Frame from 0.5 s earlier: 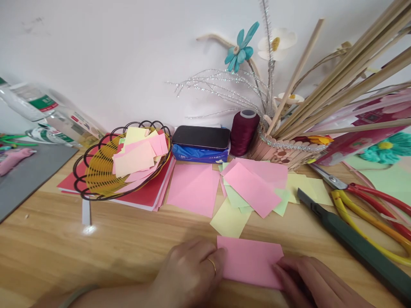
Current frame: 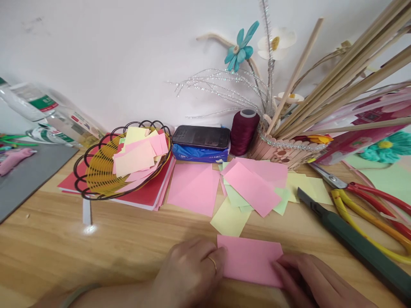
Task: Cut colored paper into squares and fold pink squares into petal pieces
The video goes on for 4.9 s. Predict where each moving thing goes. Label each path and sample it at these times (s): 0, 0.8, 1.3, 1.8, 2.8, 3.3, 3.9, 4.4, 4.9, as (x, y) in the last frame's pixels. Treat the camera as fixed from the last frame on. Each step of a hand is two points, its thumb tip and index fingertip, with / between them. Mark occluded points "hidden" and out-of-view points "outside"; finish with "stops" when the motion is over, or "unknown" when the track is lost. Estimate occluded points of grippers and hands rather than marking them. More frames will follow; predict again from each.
folded pink paper: (249, 260) (250, 262) (258, 264) (253, 265) (250, 260) (252, 265) (263, 273) (279, 305) (247, 281)
left hand: (216, 248)/(224, 257) (224, 255)/(222, 262) (234, 277)/(251, 277) (230, 282)/(233, 273) (208, 286)/(228, 279) (210, 300)/(223, 279) (221, 292)/(247, 274) (249, 252)/(238, 245) (250, 237)/(254, 238)

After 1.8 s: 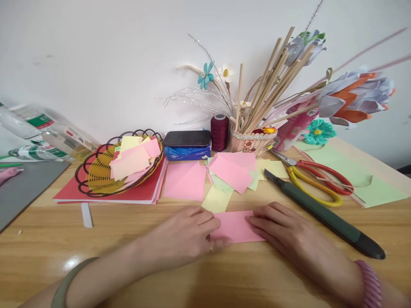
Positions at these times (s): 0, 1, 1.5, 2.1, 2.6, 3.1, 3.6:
folded pink paper: (236, 227) (235, 226) (236, 227) (241, 226) (249, 237) (230, 233) (209, 219)
dark green utility knife: (324, 214) (324, 214) (324, 214) (324, 214) (324, 214) (324, 214) (309, 208)
left hand: (220, 243)/(223, 238) (204, 248)/(219, 241) (205, 251)/(214, 241) (213, 246)/(231, 230) (228, 208)/(222, 209) (230, 202)/(233, 203) (214, 218)/(226, 209)
right hand: (258, 229)/(247, 225) (303, 276)/(267, 246) (307, 277)/(269, 249) (280, 249)/(251, 235) (271, 226)/(255, 214) (291, 225)/(276, 215) (308, 226)/(310, 191)

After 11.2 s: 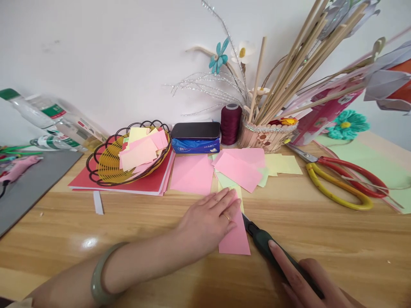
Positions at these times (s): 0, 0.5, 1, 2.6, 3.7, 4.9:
folded pink paper: (234, 229) (234, 229) (234, 228) (232, 226) (251, 168) (239, 189)
dark green utility knife: hidden hidden (273, 242) hidden (366, 228) (392, 262)
pile of pink, green and yellow paper pieces: (241, 171) (241, 171) (241, 171) (241, 171) (241, 171) (249, 198)
pink square paper sheets: (192, 174) (192, 174) (192, 174) (192, 174) (192, 174) (187, 185)
left hand: (236, 222)/(238, 202) (237, 222)/(236, 198) (236, 222)/(233, 192) (224, 209)/(222, 206) (256, 189)/(246, 152) (227, 200)/(231, 158)

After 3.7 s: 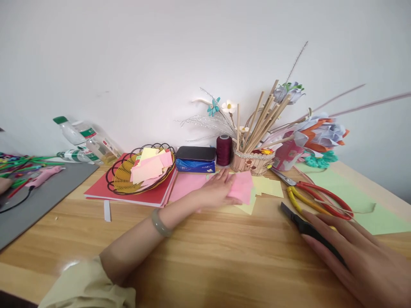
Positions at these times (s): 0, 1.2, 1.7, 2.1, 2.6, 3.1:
folded pink paper: (240, 187) (229, 206) (232, 208) (232, 206) (228, 184) (252, 185)
dark green utility knife: (318, 239) (335, 266) stops
pile of pink, green and yellow paper pieces: (243, 192) (236, 214) (238, 215) (238, 214) (237, 185) (255, 200)
pink square paper sheets: (188, 186) (186, 198) (186, 198) (184, 198) (186, 202) (188, 207)
left hand: (243, 207)/(236, 174) (218, 214)/(223, 178) (221, 214)/(222, 178) (221, 214)/(221, 177) (220, 199)/(210, 151) (227, 196)/(228, 174)
right hand: (311, 245)/(301, 211) (240, 205)/(240, 196) (226, 199)/(233, 189) (228, 199)/(229, 194) (239, 188)/(240, 181) (251, 186)/(245, 191)

